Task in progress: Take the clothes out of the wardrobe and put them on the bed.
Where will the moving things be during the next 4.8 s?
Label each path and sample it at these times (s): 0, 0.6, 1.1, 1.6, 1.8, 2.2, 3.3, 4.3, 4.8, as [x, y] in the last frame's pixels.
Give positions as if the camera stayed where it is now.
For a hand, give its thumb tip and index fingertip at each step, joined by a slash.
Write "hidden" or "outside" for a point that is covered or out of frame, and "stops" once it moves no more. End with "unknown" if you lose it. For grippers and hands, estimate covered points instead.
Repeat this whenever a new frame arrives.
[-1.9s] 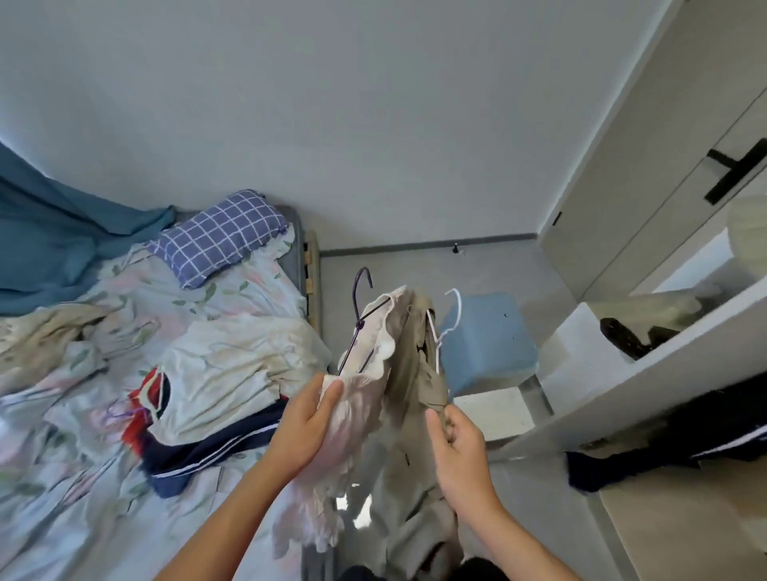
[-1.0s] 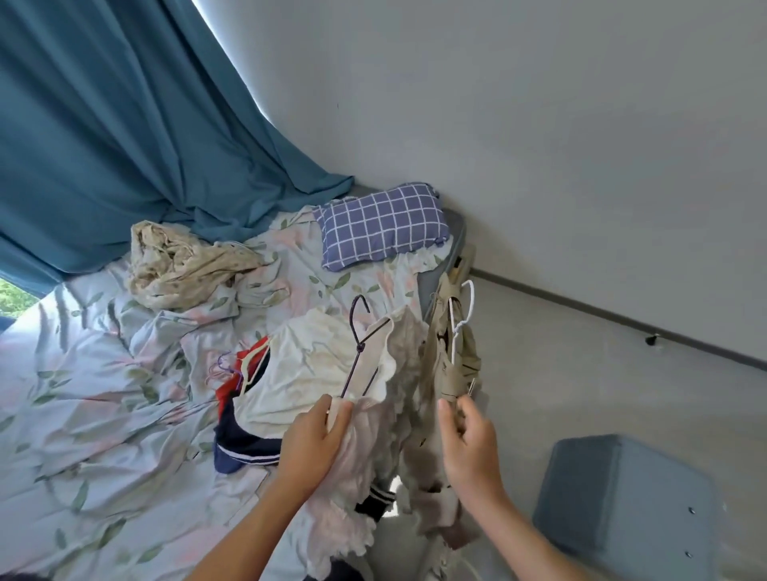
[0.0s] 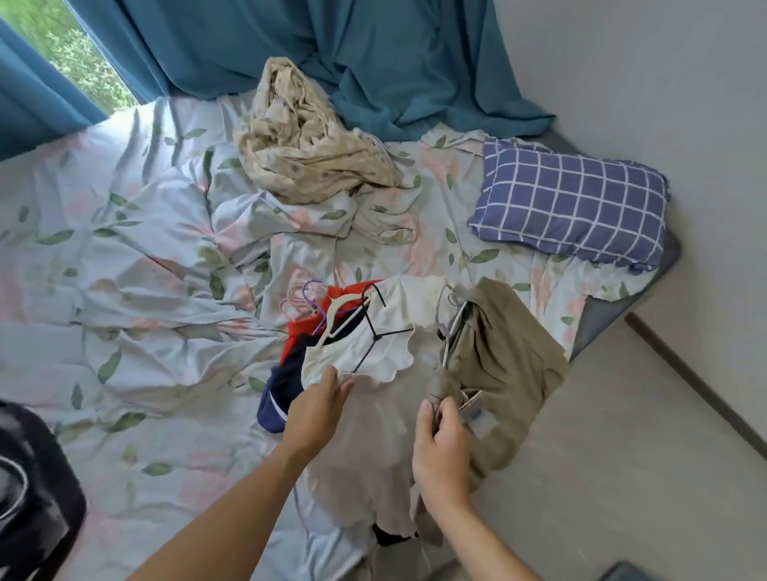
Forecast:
white ruffled garment on dark hanger: [368, 434] [305, 449] stops
khaki trousers on white hanger: [503, 369] [452, 362] [445, 407] stops
left hand: [346, 379]/[331, 393] [283, 401]/[286, 388] [279, 397]/[282, 383] [521, 513]/[517, 456] outside unknown
right hand: [427, 403]/[434, 428] [346, 347]/[349, 363] [343, 372]/[349, 352] [713, 574]/[719, 525] outside unknown

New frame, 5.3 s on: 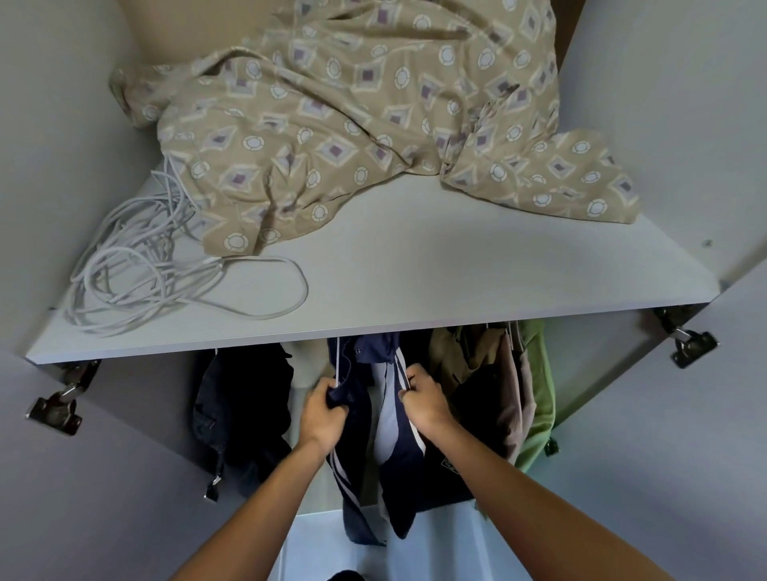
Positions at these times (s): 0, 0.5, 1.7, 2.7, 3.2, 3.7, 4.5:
navy shorts with white trim on hanger: [351, 437] [352, 443] outside hidden hidden hidden hidden
navy and white jacket on hanger: [395, 425] [404, 435] outside outside hidden hidden hidden
left hand: [341, 413]/[344, 396] [355, 368]/[340, 392] outside unknown
right hand: [406, 394]/[406, 391] [391, 349]/[403, 375] outside unknown

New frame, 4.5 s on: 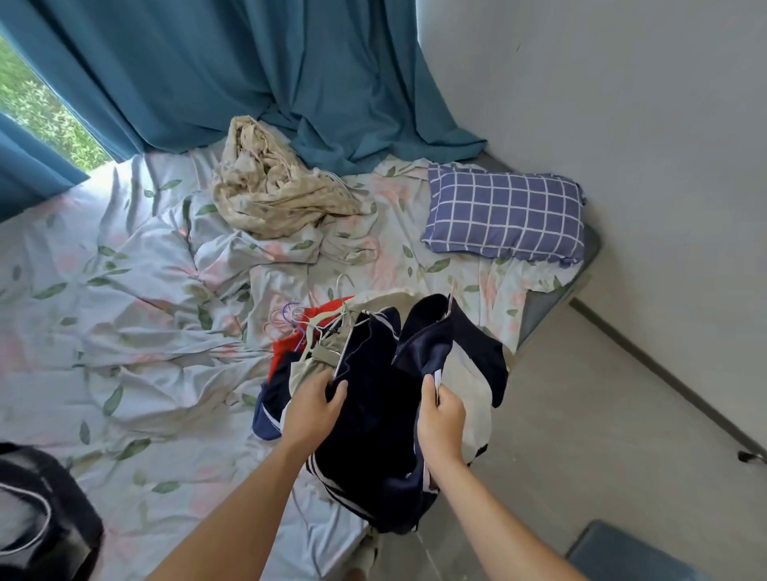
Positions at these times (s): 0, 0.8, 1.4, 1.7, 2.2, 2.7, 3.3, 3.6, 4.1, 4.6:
navy shorts with white trim on hanger: [366, 419] [282, 405] [270, 447] [270, 447] hidden hidden hidden hidden hidden hidden
navy and white jacket on hanger: [461, 389] [427, 381] [405, 398] stops
left hand: [342, 380]/[327, 397] [269, 415]/[271, 391] [277, 417]/[278, 397] [373, 397]/[376, 374] outside unknown
right hand: [429, 378]/[437, 412] [347, 347]/[345, 374] [346, 377]/[347, 364] [451, 399]/[455, 377] outside unknown

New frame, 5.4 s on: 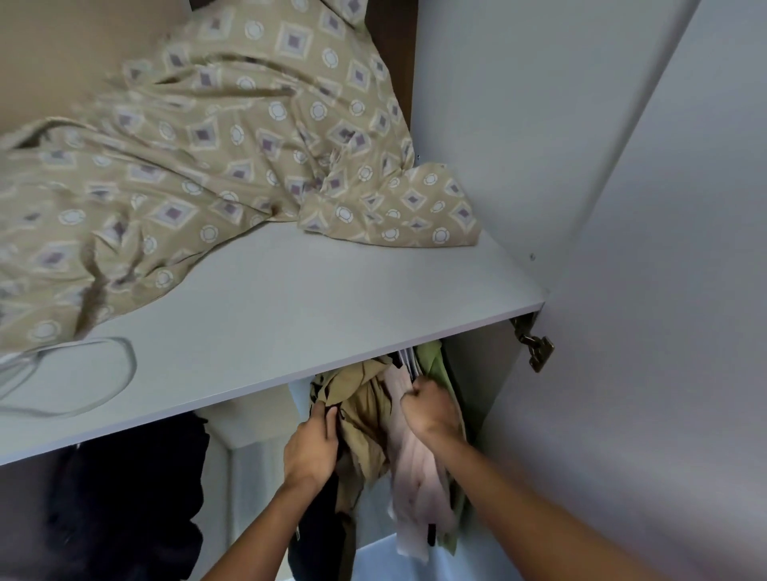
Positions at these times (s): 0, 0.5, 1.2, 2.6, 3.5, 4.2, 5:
tan and black jacket on hanger: [350, 443] [329, 451] [293, 575] hidden hidden hidden hidden
pink printed T-shirt on hanger: [415, 461] [394, 469] [365, 566] hidden hidden hidden hidden
left hand: [331, 406]/[329, 414] [298, 424]/[309, 441] outside unknown
right hand: [411, 398]/[409, 399] [386, 385]/[390, 413] [355, 530]/[366, 573] unknown

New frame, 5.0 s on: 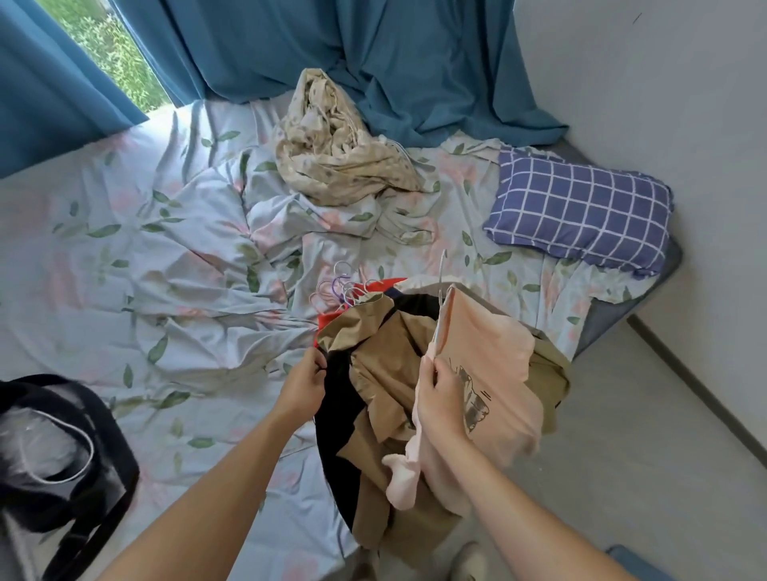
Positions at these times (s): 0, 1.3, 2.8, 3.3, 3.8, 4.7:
tan and black jacket on hanger: [378, 401] [404, 517] stops
pink printed T-shirt on hanger: [479, 389] [452, 405] stops
left hand: [313, 376]/[322, 371] [505, 475]/[510, 448] unknown
right hand: [428, 358]/[430, 386] [610, 541]/[617, 502] unknown

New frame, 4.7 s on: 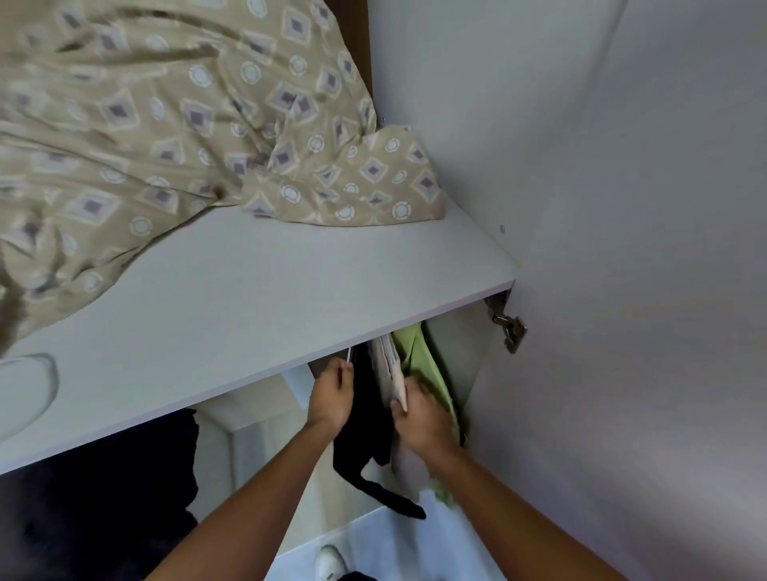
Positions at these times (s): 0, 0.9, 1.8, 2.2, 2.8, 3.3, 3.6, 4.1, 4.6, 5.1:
black long-sleeved top on hanger: [363, 419] [299, 458] outside outside hidden hidden hidden hidden hidden hidden
pale pink top on hanger: [399, 413] [371, 430] outside outside hidden hidden hidden hidden hidden hidden
left hand: [346, 365]/[351, 374] [280, 416]/[277, 456] outside outside unknown
right hand: [394, 401]/[405, 389] [371, 406]/[373, 424] outside outside unknown

